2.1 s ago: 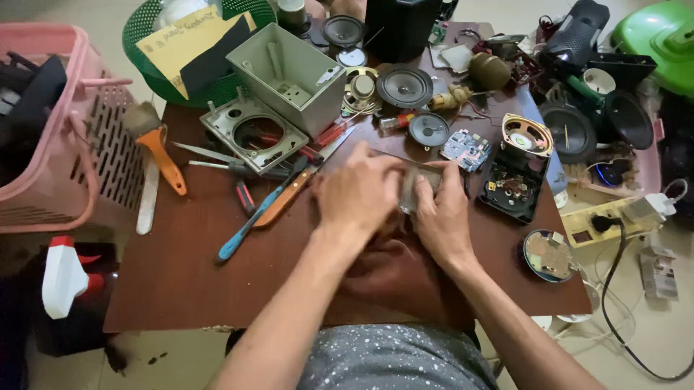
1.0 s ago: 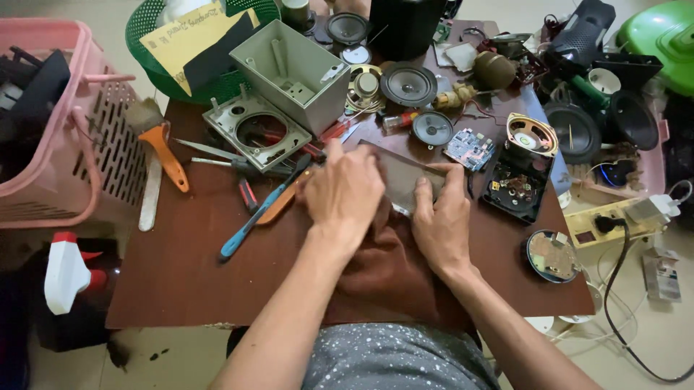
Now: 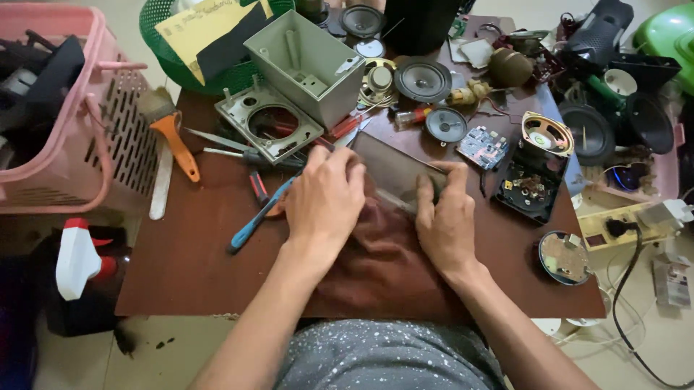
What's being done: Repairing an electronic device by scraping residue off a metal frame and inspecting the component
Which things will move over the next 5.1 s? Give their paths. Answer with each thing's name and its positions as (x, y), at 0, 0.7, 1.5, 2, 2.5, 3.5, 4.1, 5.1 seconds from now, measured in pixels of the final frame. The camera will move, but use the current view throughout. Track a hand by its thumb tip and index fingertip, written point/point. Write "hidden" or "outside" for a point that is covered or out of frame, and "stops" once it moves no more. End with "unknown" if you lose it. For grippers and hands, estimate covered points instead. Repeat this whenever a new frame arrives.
reddish-brown cloth: (382, 258) (402, 279) (393, 259) (397, 244) (398, 262) (421, 256) (401, 281) (339, 288)
rectangular metal mesh grille: (395, 170) (391, 163) (403, 166) (423, 143) (422, 172) (439, 167) (418, 187) (460, 146)
left hand: (358, 173)/(354, 166) (389, 200)/(390, 202) (376, 158)/(377, 156) (393, 157)/(372, 155) (385, 177)/(385, 173) (392, 194)/(389, 168) (360, 270)/(332, 305) (349, 192)/(336, 161)
right hand: (423, 181)/(432, 168) (420, 180)/(428, 165) (421, 176)/(430, 163) (446, 167)/(467, 154) (434, 153)/(433, 134) (465, 134)/(465, 142) (450, 150)/(441, 155) (485, 167)/(486, 158)

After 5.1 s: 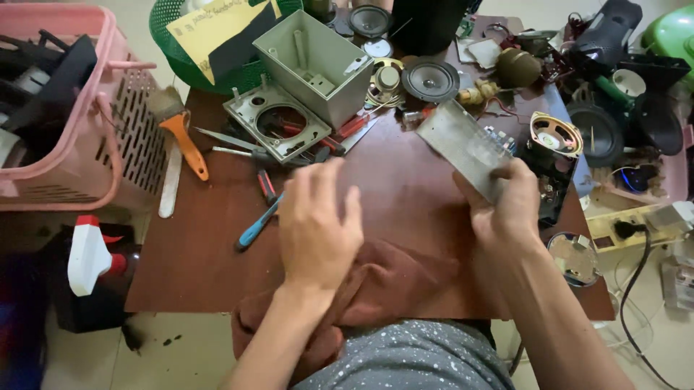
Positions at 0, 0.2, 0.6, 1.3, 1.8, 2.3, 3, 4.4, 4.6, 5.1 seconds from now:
rectangular metal mesh grille: (466, 147) (465, 141) (482, 131) stops
gray speaker faceplate with round holes: (276, 121) (276, 121) (273, 123) (257, 111) (360, 176) (397, 177) (397, 175) (401, 176) (410, 172) (413, 173)
left hand: (355, 192)/(343, 160) (319, 176)/(314, 164) (292, 174)/(287, 157) (277, 159)/(273, 163) (397, 223)/(392, 230) (389, 226)/(387, 222) (386, 227)/(384, 226) (387, 226)/(384, 226) (386, 226)/(383, 226) (384, 222)/(381, 218)
right hand: (492, 169)/(492, 161) (496, 155)/(497, 163) (514, 141)/(517, 159) (473, 183)/(508, 165) (414, 184)/(429, 165) (413, 189)/(443, 154) (390, 212)/(436, 151) (401, 207)/(423, 169) (415, 205)/(426, 170) (407, 200)/(434, 158)

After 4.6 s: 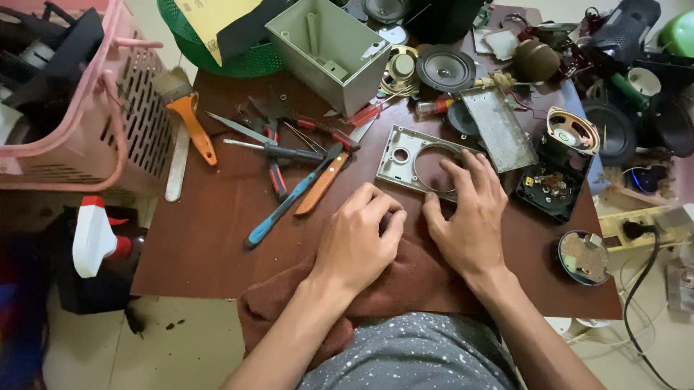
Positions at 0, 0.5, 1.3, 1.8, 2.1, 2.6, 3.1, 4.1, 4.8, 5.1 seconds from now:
gray speaker faceplate with round holes: (426, 165) (429, 166) (442, 163) (443, 169) (443, 169) (440, 169) (412, 180) (407, 167) stops
wooden-handled knife: (334, 168) (334, 168) (339, 196) (317, 198) (339, 188) (309, 195) (302, 197) (291, 178) (272, 165) (271, 157)
small red screwdriver: (367, 114) (367, 114) (386, 119) (387, 127) stops
left hand: (400, 219)/(397, 219) (399, 215)/(395, 211) (323, 217)/(318, 210) (256, 176)/(265, 165) (294, 159)/(280, 164) (371, 184)/(373, 174) (353, 168)/(357, 162) (353, 164)/(358, 162) (349, 154)/(350, 160) (347, 148)/(346, 155)
right hand: (428, 198)/(442, 163) (422, 193)/(451, 151) (403, 205)/(418, 164) (390, 208)/(390, 203) (398, 206)/(387, 197) (403, 184)/(407, 164) (410, 210)/(411, 160) (413, 185)/(411, 157) (409, 184)/(405, 152) (408, 187)/(403, 154)

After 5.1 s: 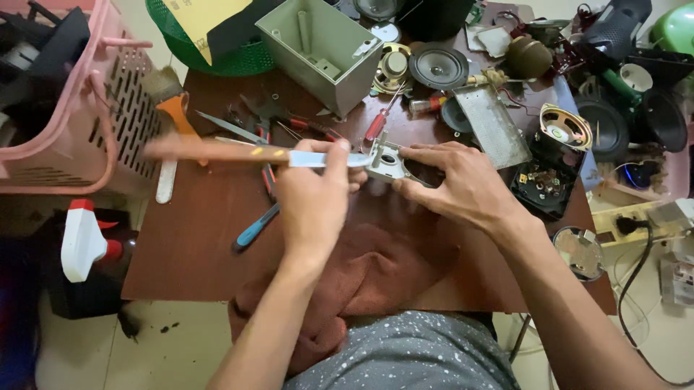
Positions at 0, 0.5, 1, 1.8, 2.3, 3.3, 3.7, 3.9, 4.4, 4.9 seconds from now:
gray speaker faceplate with round holes: (401, 165) (408, 185) (452, 153) (433, 164) (433, 164) (431, 169) (435, 169) (440, 168) (453, 173) (453, 173)
wooden-handled knife: (266, 155) (211, 191) (234, 186) stops
small razor blade: hidden hidden hidden (357, 122) (356, 123) (378, 172) (382, 174) (384, 176) (380, 186) (377, 189)
left hand: (343, 145)/(342, 152) (235, 138)/(255, 155) (339, 171)/(341, 167) (365, 166)/(361, 140) (371, 175)/(375, 149) (368, 179)/(358, 179) (370, 182)/(359, 170) (379, 191)/(362, 183) (370, 205)/(356, 197) (373, 205)/(359, 196)
right hand: (404, 185)/(400, 152) (395, 219)/(403, 162) (419, 184)/(460, 133) (408, 187)/(441, 144) (408, 186)/(442, 143) (407, 188)/(438, 150) (411, 185)/(444, 151) (415, 181)/(447, 149) (381, 189)/(398, 180) (384, 190)/(398, 188)

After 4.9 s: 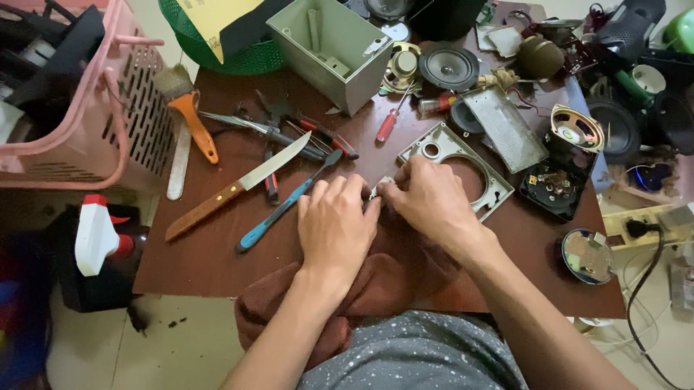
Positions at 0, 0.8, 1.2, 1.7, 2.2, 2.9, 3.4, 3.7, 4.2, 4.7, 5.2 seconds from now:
gray speaker faceplate with round holes: (457, 173) (457, 173) (457, 173) (457, 173) (446, 164) (429, 171) stops
small razor blade: (381, 187) (381, 172) (383, 174) (386, 184) (390, 160) (396, 145) (398, 140) (397, 143) stops
left hand: (377, 203)/(363, 195) (376, 185)/(376, 194) (377, 188)/(375, 195) (381, 187)/(378, 180) (395, 164)/(393, 160) (397, 149)/(398, 154) (401, 145)/(401, 150) (400, 149)/(401, 155) (396, 148)/(400, 153) stops
right hand: (388, 189)/(402, 187) (411, 152)/(397, 157) (416, 147)/(397, 174) (394, 174)/(391, 187) (409, 184)/(433, 133) (403, 185)/(423, 145) stops

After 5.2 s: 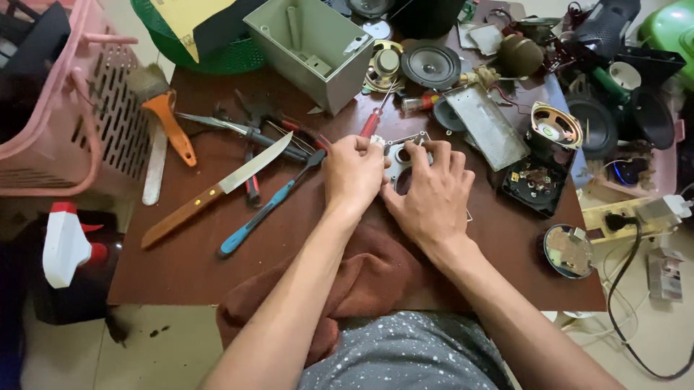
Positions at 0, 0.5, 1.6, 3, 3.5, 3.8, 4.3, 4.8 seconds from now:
gray speaker faceplate with round holes: (410, 172) (409, 191) (403, 206) (398, 210) (396, 209) (397, 209) (404, 202) (408, 186)
small razor blade: (377, 142) (374, 144) (392, 147) (392, 146) (393, 146) (391, 149) (368, 140) (364, 136)
left hand: (379, 150)/(381, 156) (378, 151)/(381, 156) (395, 151)/(394, 155) (390, 151)/(393, 154) (395, 155)/(396, 156) (388, 154)/(391, 157) (369, 145)/(372, 147) (365, 141)/(369, 142)
right hand: (389, 186)/(408, 147) (392, 182)/(420, 157) (406, 174)/(417, 156) (402, 169)/(419, 158) (406, 162)/(420, 158) (406, 163)/(418, 159) (409, 165)/(434, 132) (383, 199)/(426, 131)

